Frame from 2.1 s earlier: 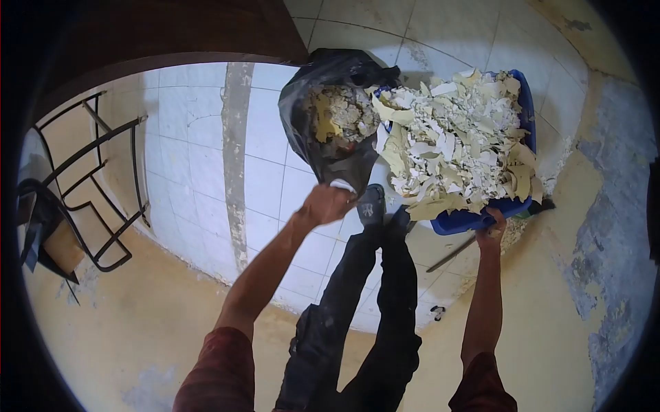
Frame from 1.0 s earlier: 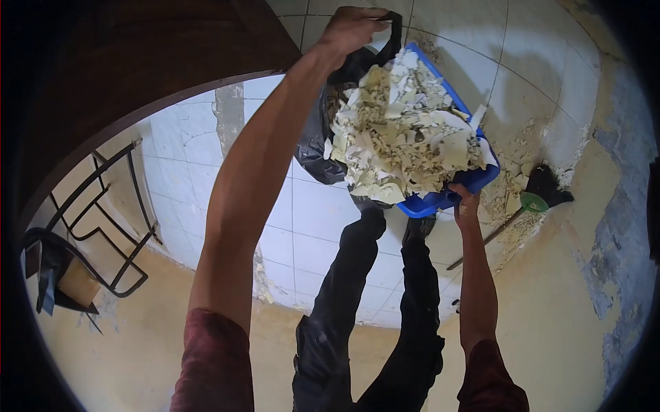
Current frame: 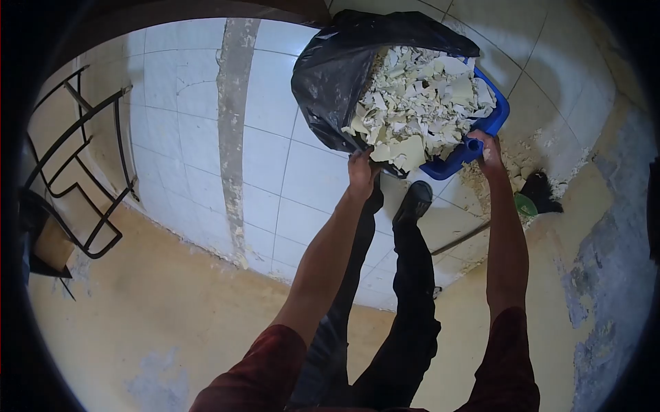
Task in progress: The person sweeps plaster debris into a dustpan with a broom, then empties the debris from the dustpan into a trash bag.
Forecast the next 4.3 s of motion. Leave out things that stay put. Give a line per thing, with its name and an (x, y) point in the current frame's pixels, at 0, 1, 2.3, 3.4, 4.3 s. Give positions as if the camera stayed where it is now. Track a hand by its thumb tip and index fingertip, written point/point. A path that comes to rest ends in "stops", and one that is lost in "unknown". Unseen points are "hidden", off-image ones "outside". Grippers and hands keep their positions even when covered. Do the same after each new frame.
blue plastic dustpan: (443, 118) (445, 104) (459, 118) (506, 157) (468, 297)
black trash bag: (345, 88) (331, 91) (370, 85) (373, 75) (389, 98)
left hand: (366, 150)/(371, 147) (335, 141)/(313, 138) outside/(423, 1) outside (407, 165)/(409, 159)
right hand: (474, 133)/(472, 134) (475, 130)/(488, 109) (470, 141)/(504, 113) (495, 281)/(551, 259) (464, 348)/(464, 340)

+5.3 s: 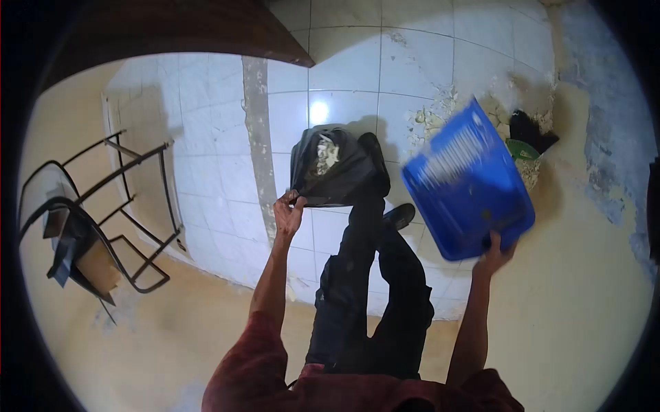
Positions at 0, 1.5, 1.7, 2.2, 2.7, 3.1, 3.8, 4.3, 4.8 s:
blue plastic dustpan: (469, 185) (444, 185) (430, 179) (420, 169) (391, 157) (394, 173) (353, 156) (354, 142) (316, 104)
black trash bag: (336, 167) (313, 213) (317, 212) (306, 206) stops
green broom with black bristles and wooden handle: (520, 152) (520, 152) (520, 152) (520, 152) (519, 162) (541, 147) (368, 31) (347, 4) (430, 63)
left hand: (302, 201)/(298, 200) (291, 251)/(283, 252) (292, 238)/(282, 233) (398, 203)/(389, 189) (371, 188)/(369, 178) (360, 220)/(369, 206) (348, 220)/(364, 210) (354, 207)/(370, 198) (312, 149)/(322, 143)
right hand: (495, 229)/(508, 222) (463, 222)/(457, 219) (451, 217)/(447, 213) (439, 207)/(438, 200) (474, 222)/(482, 221) (504, 231)/(506, 232) (429, 81)/(431, 79) (401, 57)/(402, 50) (494, 128)/(496, 122)

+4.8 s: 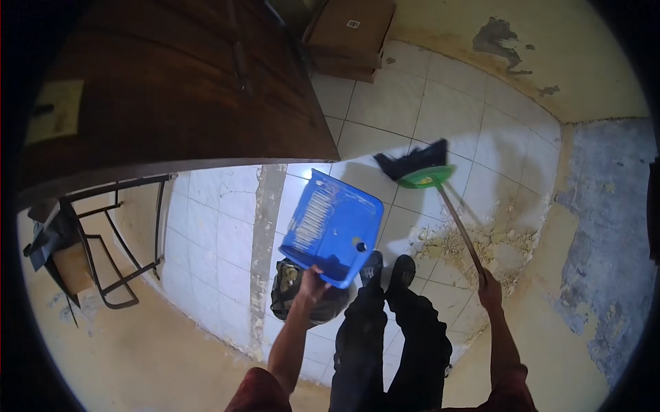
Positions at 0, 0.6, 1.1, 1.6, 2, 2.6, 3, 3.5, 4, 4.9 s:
blue plastic dustpan: (333, 228) (327, 207) stops
green broom with black bristles and wooden handle: (439, 186) (435, 154) (414, 143) (399, 125) (370, 125) (369, 142) (294, 103) (299, 85) (293, 73) (298, 123)
brown wooden door: (191, 88) (191, 88) (250, 102) (251, 112) (262, 119) (204, 126) (183, 119) (188, 118) (194, 120) (178, 131)
left hand: (321, 270)/(330, 262) (335, 244)/(334, 239) (284, 151)/(239, 149) (275, 146)/(253, 133) (280, 149)/(265, 135) (200, 170)/(186, 162) (166, 165)/(153, 165) (150, 157)/(139, 157) (150, 155)/(140, 156) (165, 163)/(153, 164)
right hand: (480, 274)/(483, 267) (463, 242)/(466, 238) (452, 224)/(455, 220) (452, 210)/(454, 204) (425, 187)/(426, 177) (446, 219)/(447, 208) (351, 145)/(352, 136) (329, 120)/(335, 120) (328, 119)/(335, 119) (356, 144)/(358, 139)

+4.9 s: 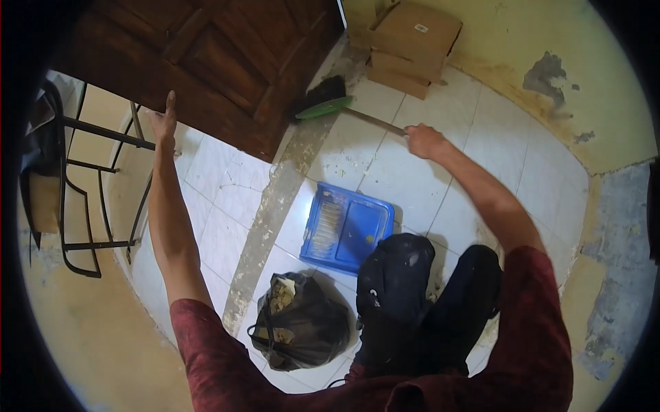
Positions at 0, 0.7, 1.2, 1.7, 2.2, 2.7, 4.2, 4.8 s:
green broom with black bristles and wooden handle: (343, 109) (412, 111) (525, 128) (509, 158) (529, 125) (512, 106) (469, 49) (471, 68)
brown wooden door: (206, 62) (224, 9) outside outside stops
stack of cardboard boxes: (411, 46) (411, 46) (411, 46) (411, 46) (411, 46) (414, 44) (400, 111) (394, 132)
left hand: (175, 88)/(160, 90) (207, 89)/(183, 91) (255, 84)/(197, 101) (273, 93)/(226, 109) (374, 72)/(366, 75) (400, 77)/(396, 85) (380, 164)/(373, 160) (374, 188)/(367, 185)
right hand: (414, 141)/(415, 138) (475, 162)/(475, 163) (544, 222)/(545, 211) (535, 249)/(534, 238) (580, 194)/(579, 189) (575, 163)/(574, 162) (557, 107)/(553, 94) (547, 97)/(546, 97)

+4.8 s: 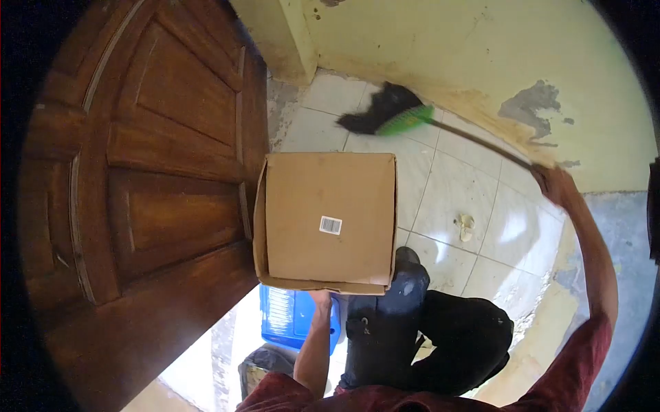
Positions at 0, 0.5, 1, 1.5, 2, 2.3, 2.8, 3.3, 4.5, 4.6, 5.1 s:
green broom with black bristles and wooden handle: (429, 121) (347, 96) (432, 120) (433, 120) (370, 108) (462, 144) (362, 106) (489, 178) (471, 170) (471, 175) (469, 239)
stack of cardboard boxes: (327, 221) (325, 218) (326, 220) (326, 218) (326, 216) (326, 217) hidden hidden (340, 104) (341, 99) (344, 82)
right hand: (535, 172)/(533, 166) (441, 119)/(435, 110) (541, 192)/(532, 168) (513, 177)/(506, 159) (471, 159)/(468, 156) (531, 212)/(528, 196) (484, 172)/(474, 151) (573, 241)/(568, 222) (535, 264)/(535, 246) (535, 268)/(534, 250) (527, 329)/(528, 313)

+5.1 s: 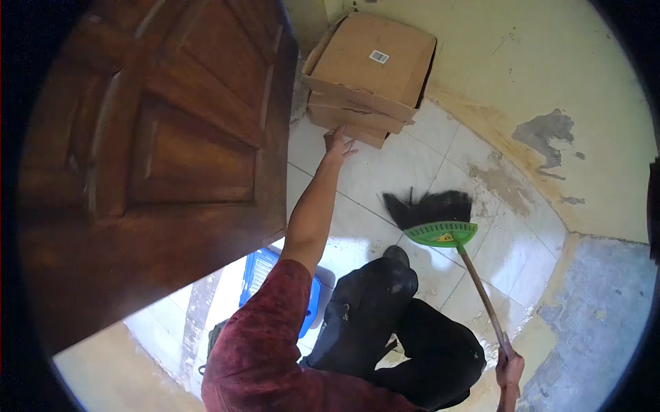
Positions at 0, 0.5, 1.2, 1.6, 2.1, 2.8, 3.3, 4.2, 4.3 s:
green broom with black bristles and wooden handle: (460, 247) (343, 209) (421, 264) (363, 228) (477, 275) (471, 204) (512, 258) (519, 177) (528, 177)
brown wooden door: (155, 124) (155, 124) (155, 124) (155, 124) (155, 124) outside (134, 73) stops
stack of cardboard boxes: (369, 76) (353, 91) (367, 81) (361, 85) (360, 74) stops
left hand: (347, 129)/(342, 131) (309, 182)/(293, 171) (351, 109)/(336, 110) (345, 122)/(326, 112) (221, 274)/(174, 272) (220, 288)/(181, 281) unknown
right hand: (503, 349)/(506, 333) (462, 267)/(450, 248) (492, 339)/(495, 324) (457, 300)/(453, 282) (525, 344)/(530, 333) (518, 266)/(523, 257) (526, 323)/(525, 316) (539, 287)/(539, 264) (541, 260)/(541, 250)

